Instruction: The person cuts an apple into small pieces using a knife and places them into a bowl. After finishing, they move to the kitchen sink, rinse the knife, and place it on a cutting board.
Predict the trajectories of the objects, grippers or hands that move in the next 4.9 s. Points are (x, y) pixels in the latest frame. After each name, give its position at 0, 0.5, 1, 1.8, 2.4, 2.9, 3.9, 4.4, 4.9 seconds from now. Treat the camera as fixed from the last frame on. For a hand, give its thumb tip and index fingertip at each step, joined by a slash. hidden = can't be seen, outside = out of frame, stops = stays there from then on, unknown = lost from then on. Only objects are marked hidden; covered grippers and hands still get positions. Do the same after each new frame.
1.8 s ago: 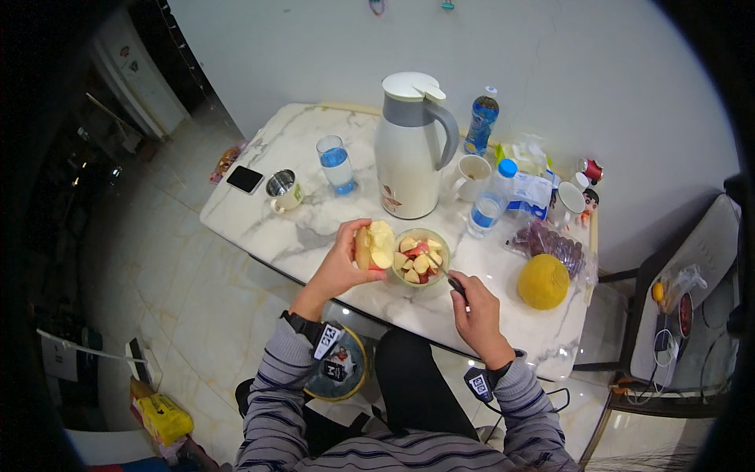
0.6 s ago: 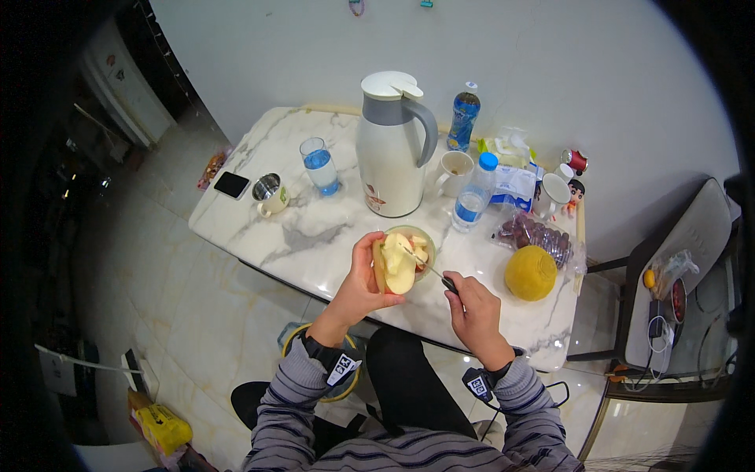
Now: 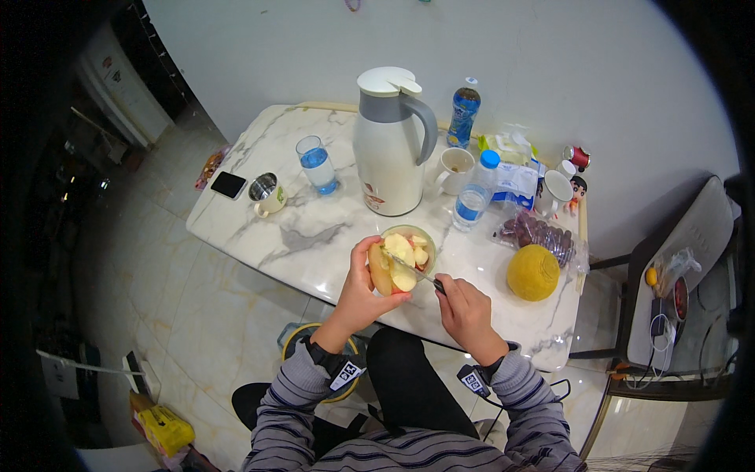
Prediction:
black-handled paring knife: (422, 276) (414, 281) (416, 277) (407, 257) (427, 251) (433, 241) (407, 242) (435, 243) (429, 277)
partly cut red apple: (392, 264) (394, 273) (389, 275) (387, 267) (389, 263) (389, 267) (333, 253) stops
large apple chunk: hidden hidden hidden hidden (413, 242) (413, 242) (403, 265) (399, 252) (401, 256)
left hand: (408, 296)/(383, 239) (392, 299)/(396, 251) (370, 283)/(408, 265) (374, 257)/(394, 261) (390, 278)/(386, 248) (391, 293)/(393, 242) (374, 260)/(368, 240) (396, 256)/(397, 247) (403, 264)/(402, 241)
right hand: (439, 294)/(439, 275) (428, 297)/(429, 276) (426, 293)/(426, 271) (420, 278)/(425, 261) (434, 268)/(434, 256) (425, 268)/(439, 241) (412, 273)/(417, 230) (445, 271)/(447, 256) (442, 296)/(442, 283)

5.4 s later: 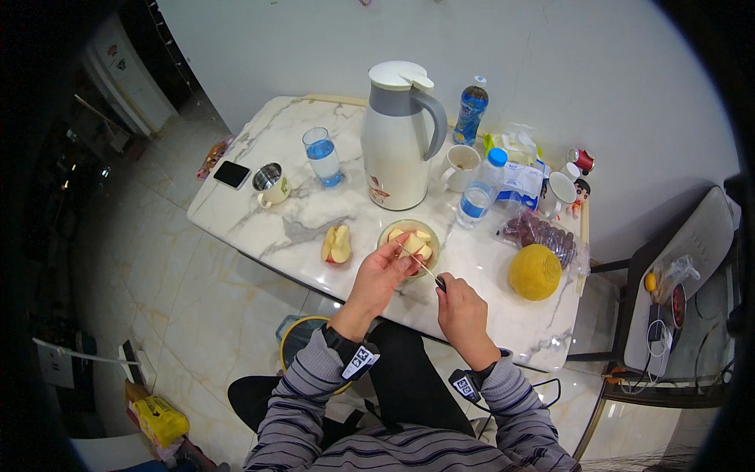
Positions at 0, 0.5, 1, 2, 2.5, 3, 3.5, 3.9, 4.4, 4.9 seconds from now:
black-handled paring knife: (429, 273) (422, 267) (419, 264) (415, 258) (412, 254) (427, 248) (443, 264) (443, 267) (444, 240) (441, 237)
partly cut red apple: (336, 244) (336, 244) (336, 244) (336, 244) (336, 244) (336, 244) (339, 246) (353, 241) (411, 252) (402, 257)
large apple chunk: (410, 247) (406, 253) (403, 256) (401, 259) (399, 256) (401, 247) hidden hidden hidden hidden
left hand: (407, 256)/(407, 235) (404, 256)/(411, 243) (399, 253)/(412, 252) (400, 252)/(410, 259) (396, 246)/(404, 247) (400, 249)/(399, 234) (343, 274)/(325, 218) (361, 261)/(350, 226) (416, 265)/(392, 234) (404, 272)/(400, 239)
right hand: (437, 291)/(443, 277) (434, 286)/(440, 271) (433, 284)/(437, 269) (424, 278)/(430, 261) (421, 275)/(428, 258) (434, 267)/(436, 255) (449, 281)/(452, 269) (447, 285)/(448, 268) (423, 273)/(430, 252) (449, 264)/(449, 255)

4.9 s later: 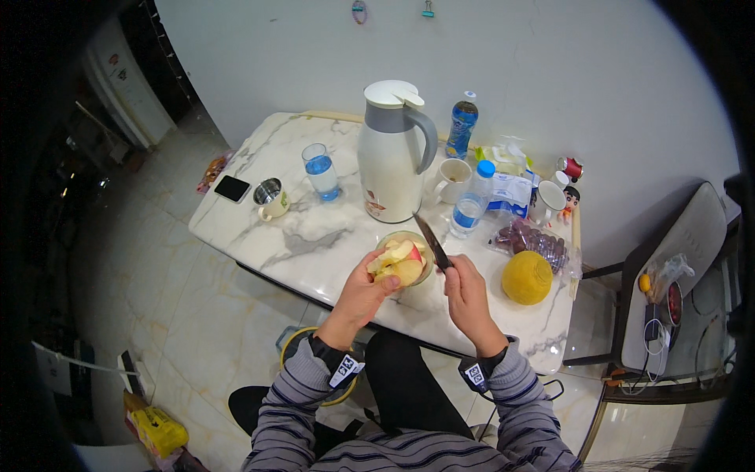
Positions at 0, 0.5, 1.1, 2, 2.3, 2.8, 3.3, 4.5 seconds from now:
black-handled paring knife: (434, 245) (430, 274) (423, 272) (429, 253) (424, 253) (431, 261) (414, 270) (411, 265)
partly cut red apple: (398, 263) (386, 261) (392, 272) (386, 257) (387, 260) (388, 258) (383, 255) (388, 265)
left hand: (400, 280)/(395, 249) (395, 276)/(388, 246) (392, 273)/(401, 261) (394, 267)/(383, 245) (392, 267)/(386, 246) (394, 263)/(384, 247) (396, 264)/(378, 248) (397, 258)/(386, 255)
right hand: (443, 271)/(442, 262) (438, 291)/(443, 278) (431, 288)/(436, 278) (436, 272)/(444, 270) (435, 270)/(441, 266) (438, 280)/(444, 272) (420, 293)/(428, 288) (418, 286)/(429, 284)

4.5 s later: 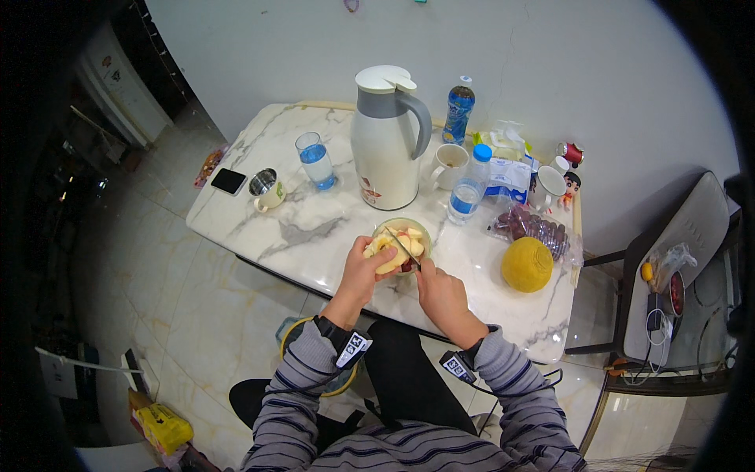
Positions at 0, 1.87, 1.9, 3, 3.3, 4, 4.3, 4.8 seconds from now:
black-handled paring knife: (408, 253) (407, 219) (406, 219) (415, 260) (414, 255) (416, 244) (422, 240) (417, 247)
left hand: (394, 246)/(383, 242) (368, 239)/(375, 232) (365, 239)/(373, 232) (389, 256)/(393, 239) (390, 251)/(400, 246) (382, 245)/(394, 243) (372, 242)/(388, 240) (374, 236)/(388, 240)
right hand: (416, 273)/(427, 272) (411, 252)/(408, 232) (410, 250)/(407, 229) (425, 279)/(429, 266) (425, 274)/(429, 261) (423, 264)/(431, 259) (427, 260)/(433, 254) (424, 267)/(430, 260)

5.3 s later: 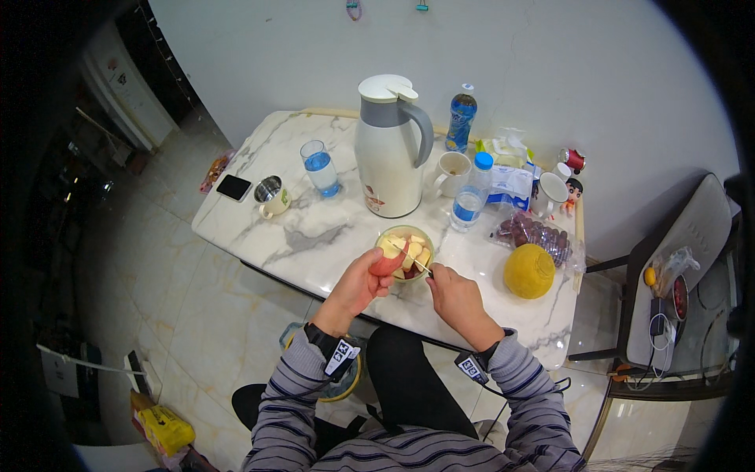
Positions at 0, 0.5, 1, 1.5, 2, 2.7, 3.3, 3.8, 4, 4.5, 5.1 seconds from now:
black-handled paring knife: (419, 264) (414, 263) (413, 252) (420, 249) (427, 256) (413, 270) (412, 261) (420, 251) (429, 237) (439, 249) (439, 254)
partly cut red apple: (388, 257) (390, 262) (392, 259) (396, 263) (385, 254) (389, 262) (395, 261) (389, 262) (386, 264) (351, 246) (349, 237)
left hand: (379, 249)/(395, 252) (380, 251)/(404, 266) (381, 242)/(408, 257) (390, 256)/(403, 253) (399, 270)/(381, 233) (385, 258)/(401, 253) (383, 246)/(412, 257) (381, 248)/(404, 254) (380, 252)/(396, 251) (357, 261)/(343, 232) (383, 253)/(390, 233)
right hand: (427, 282)/(435, 272) (422, 277)/(429, 269) (423, 270)/(432, 265) (426, 267)/(437, 264) (435, 277)/(439, 269) (423, 286)/(429, 277) (422, 277)/(431, 272) (426, 270)/(435, 269) (435, 258)/(440, 258) (442, 270)/(449, 259) (441, 274)/(448, 261)

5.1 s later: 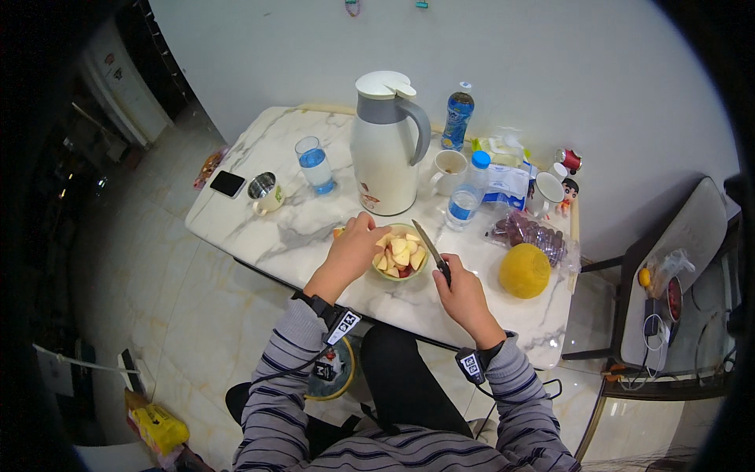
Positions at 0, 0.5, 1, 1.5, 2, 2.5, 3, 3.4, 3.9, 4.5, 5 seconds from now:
black-handled paring knife: (434, 253) (419, 255) (412, 258) (409, 256) (407, 256) (428, 243) (435, 244) (421, 252) (413, 257) stops
left hand: (378, 251)/(384, 231) (392, 257)/(392, 233) (393, 254)/(394, 232) (394, 251)/(399, 247) (391, 258)/(398, 245) (395, 266)/(403, 245) (399, 253)/(396, 244) (379, 236)/(383, 229) (390, 241)/(394, 233) (392, 245)/(397, 246) (392, 245)/(399, 249)
right hand: (436, 273)/(443, 259) (430, 276)/(432, 262) (426, 278)/(426, 260) (421, 272)/(422, 258) (418, 275)/(419, 261) (435, 262)/(438, 254) (443, 264)/(445, 256) (428, 274)/(432, 262) (421, 274)/(427, 262) stops

